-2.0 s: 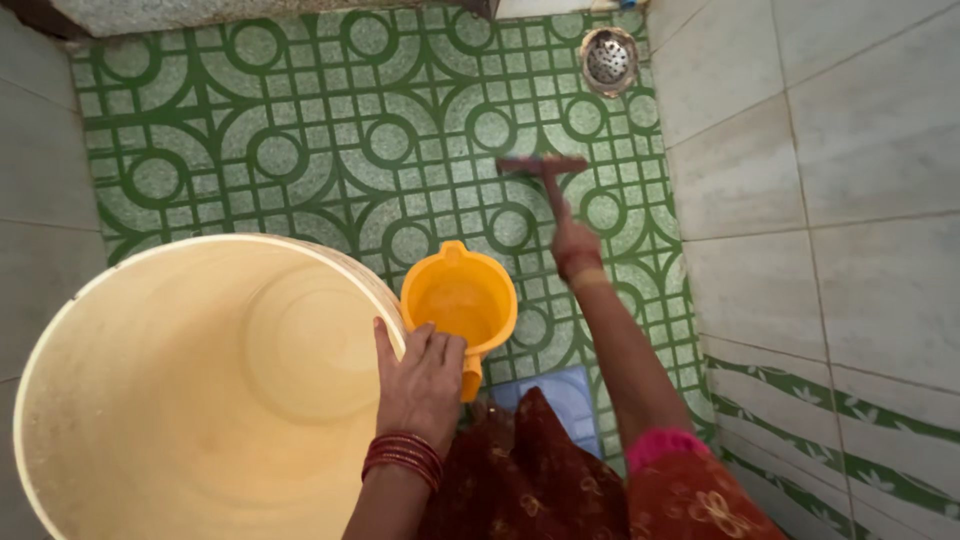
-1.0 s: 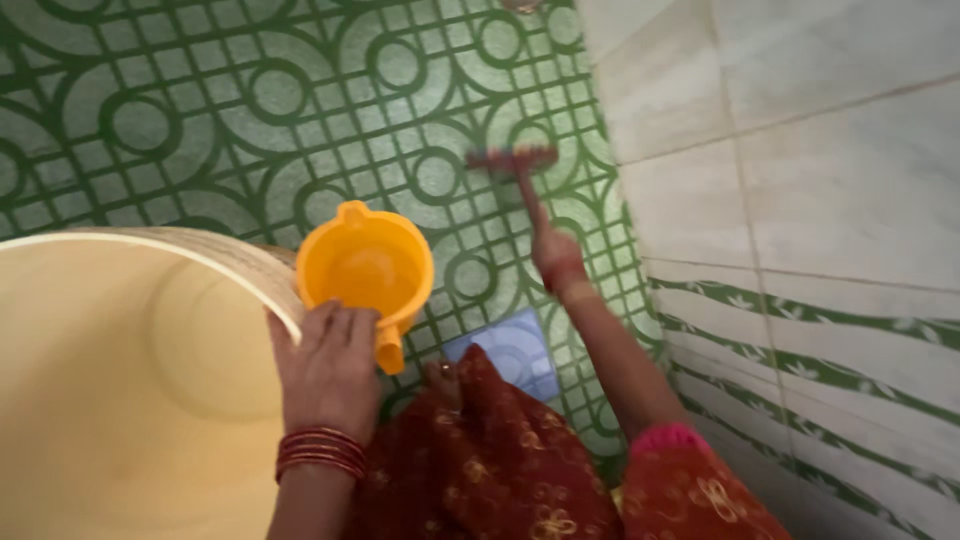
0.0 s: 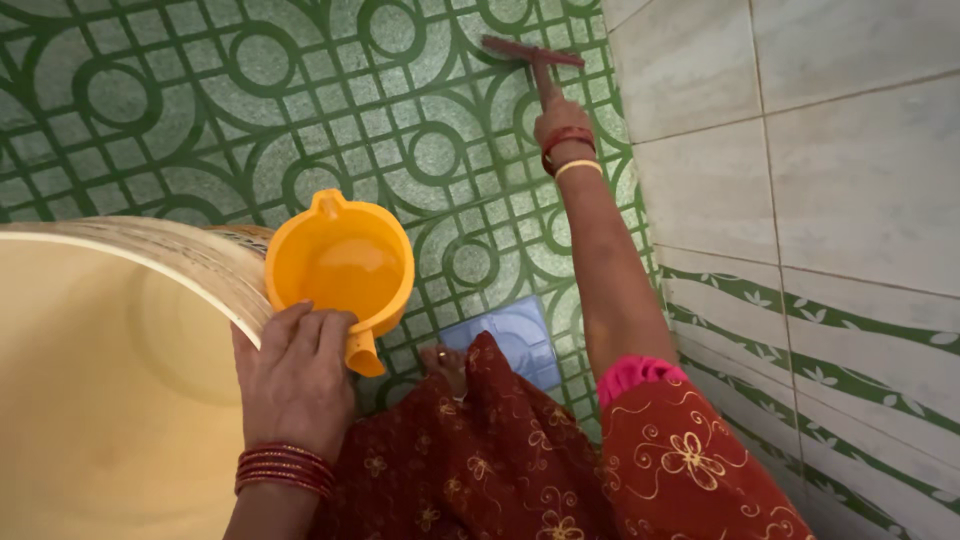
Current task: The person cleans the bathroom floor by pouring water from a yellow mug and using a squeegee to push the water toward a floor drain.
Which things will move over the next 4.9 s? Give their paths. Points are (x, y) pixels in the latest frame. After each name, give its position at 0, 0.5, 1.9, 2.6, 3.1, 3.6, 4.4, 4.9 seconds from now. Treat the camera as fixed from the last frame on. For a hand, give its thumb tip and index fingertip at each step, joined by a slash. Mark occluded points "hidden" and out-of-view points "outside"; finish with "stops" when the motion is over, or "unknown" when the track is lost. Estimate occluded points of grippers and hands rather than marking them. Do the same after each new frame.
dark red squeegee: (537, 60) (585, 202) (558, 277) (591, 211) (533, 245) (527, 249) stops
yellow plastic mug: (341, 270) (331, 267) (603, 465) (461, 494) (158, 339) (216, 346) (223, 367) (223, 367)
large cream bucket: (113, 382) (113, 382) (113, 382) (113, 382) (113, 382) (113, 382) (143, 399) (65, 478)
left hand: (331, 349)/(342, 321) (329, 353)/(337, 326) (609, 398)/(591, 383) (375, 413)/(382, 364) (215, 343)/(217, 338) (279, 369)/(279, 350) outside outside
right hand: (548, 116)/(555, 101) (605, 279)/(618, 239) (604, 310)/(590, 296) (614, 255)/(608, 237) (564, 268)/(573, 260) (562, 272)/(568, 264) (569, 275)/(533, 252) (570, 262)/(547, 252)

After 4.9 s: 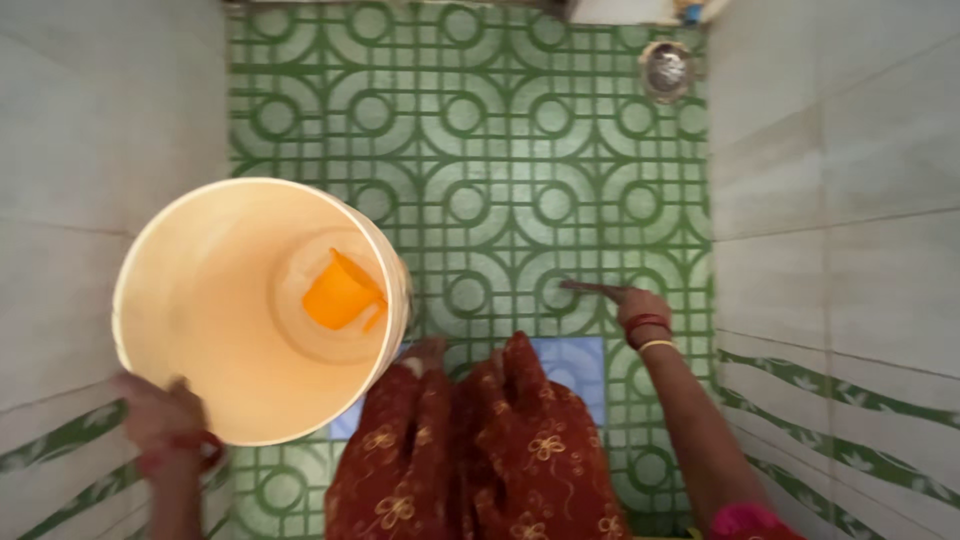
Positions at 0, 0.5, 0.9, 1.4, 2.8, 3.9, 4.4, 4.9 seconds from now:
dark red squeegee: (594, 288) (600, 274) (607, 280) (597, 284) (433, 189) (441, 179) (326, 199) (348, 174)
yellow plastic mug: (342, 294) (342, 294) (342, 294) (296, 346) (448, 219) (180, 159) (163, 159) (149, 156)
large cream bucket: (259, 310) (221, 352) stops
left hand: (180, 380)/(131, 385) (259, 413)/(153, 418) (347, 318)/(343, 305) (355, 338)/(350, 333) (462, 267)/(464, 275) (230, 184)/(225, 174) (216, 194)/(217, 179) (205, 198)/(210, 172)
right hand: (628, 302)/(610, 292) (633, 293)/(628, 284) (633, 301)/(641, 303) (625, 302)/(633, 305) (493, 227)/(498, 229) (484, 181)/(449, 173) (392, 200)/(367, 187) (394, 170)/(369, 167)

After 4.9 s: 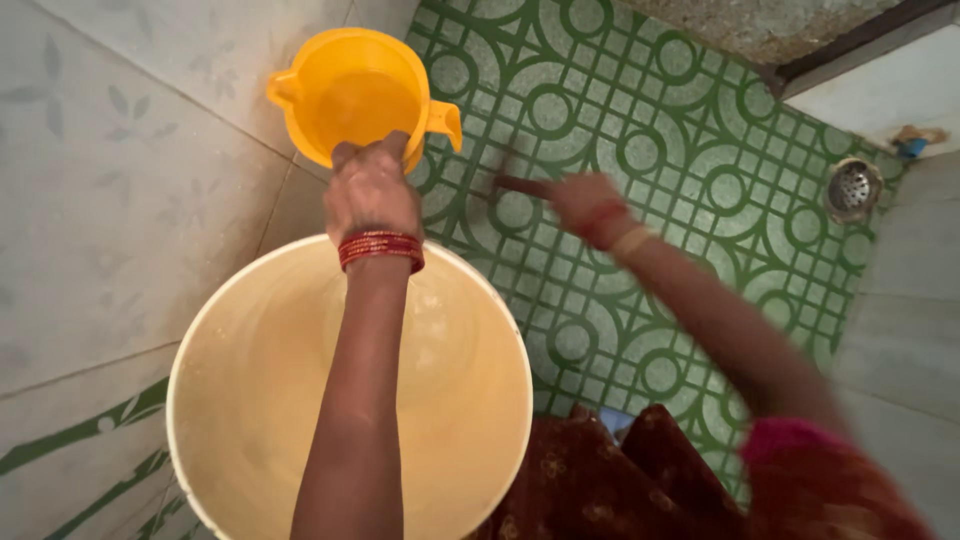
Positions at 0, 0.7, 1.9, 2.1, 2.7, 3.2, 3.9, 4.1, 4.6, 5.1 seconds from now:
dark red squeegee: (504, 183) (623, 220) (677, 208) (518, 129) (598, 146) (618, 150) (743, 249) (679, 302) (730, 184) (629, 198)
yellow plastic mug: (357, 102) (362, 104) (374, 109) (369, 110) (375, 110) (361, 117) (364, 122) (369, 114) (355, 116) (365, 123)
left hand: (386, 172)/(402, 142) (390, 169)/(401, 144) (401, 179)/(408, 151) (398, 176)/(410, 146) (409, 171)/(410, 149) (395, 175)/(394, 153) (393, 179)/(382, 158) (388, 167)/(378, 147) (373, 178)/(362, 154) (394, 178)/(384, 159)
right hand: (558, 202)/(529, 185) (687, 262)/(665, 234) (724, 226)/(720, 212) (582, 153)/(574, 143) (667, 198)/(634, 165) (657, 196)/(639, 163) (772, 298)/(773, 267) (704, 356)/(712, 326) (723, 229)/(729, 200) (616, 241)/(635, 214)

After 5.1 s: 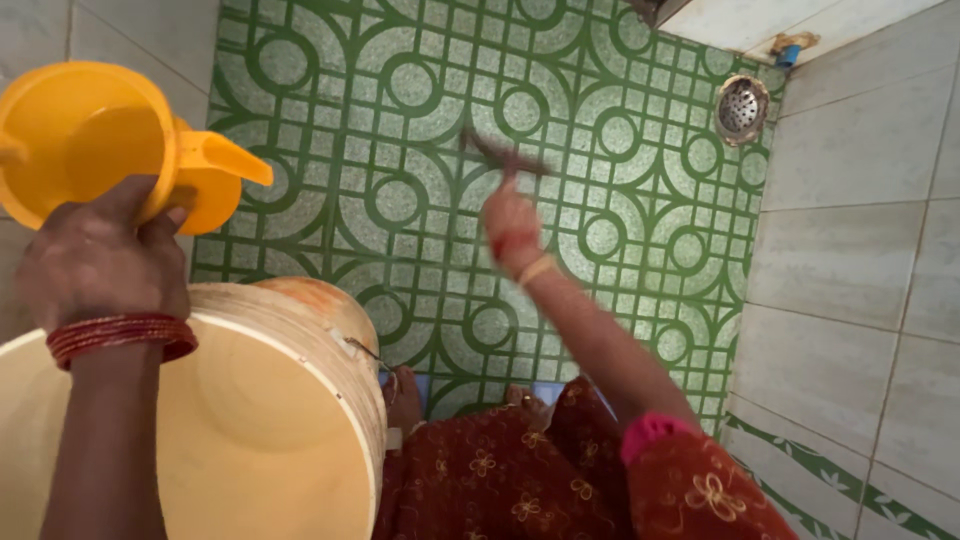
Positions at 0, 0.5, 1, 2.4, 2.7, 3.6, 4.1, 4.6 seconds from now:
dark red squeegee: (507, 159) (455, 141) (573, 94) (609, 126) (507, 75) (607, 208) (649, 275) (669, 376)
yellow plastic mug: (99, 152) (85, 141) (96, 147) (95, 138) (107, 135) (77, 127) (233, 167) (294, 268)
left hand: (172, 211)/(151, 190) (161, 205)/(148, 176) (168, 212)/(155, 179) (169, 207)/(172, 179) (180, 204)/(177, 176) (140, 197)/(148, 167) (205, 144)/(192, 115) (343, 307)/(307, 205)
right hand: (503, 207)/(517, 175) (462, 205)/(471, 179) (554, 149)/(559, 145) (669, 169)/(649, 138) (579, 119)/(558, 96) (647, 269)/(634, 232) (686, 353)/(689, 322) (685, 419)/(686, 396)

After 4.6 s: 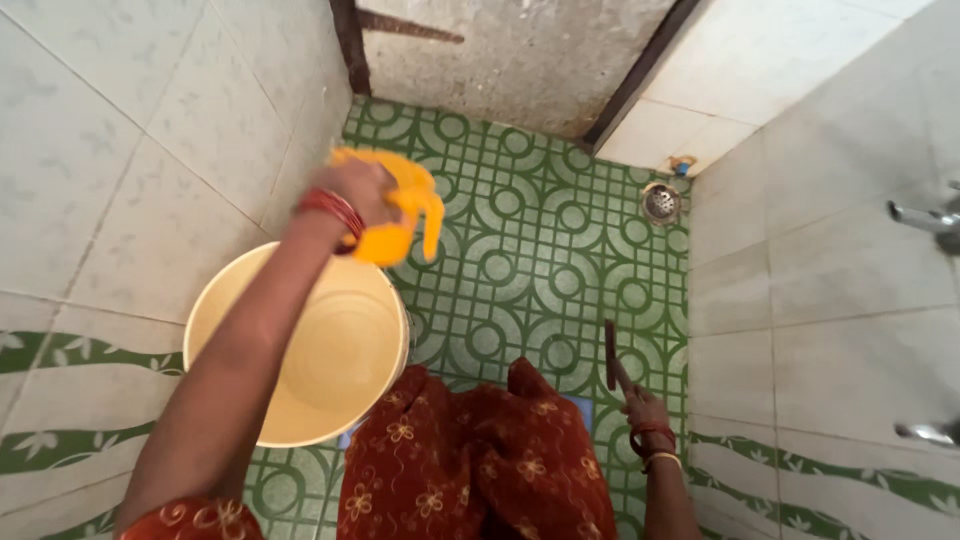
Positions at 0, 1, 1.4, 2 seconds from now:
dark red squeegee: (615, 359) (600, 301) (608, 412) (571, 297)
yellow plastic mug: (387, 210) (556, 325) (534, 316) (526, 330)
left hand: (404, 222)/(393, 190) (578, 365)/(557, 355) (544, 346)/(537, 349) (535, 355)/(536, 361)
right hand: (628, 386)/(632, 378) (611, 354)/(614, 344) (625, 466)/(633, 448) (575, 340)/(576, 308)

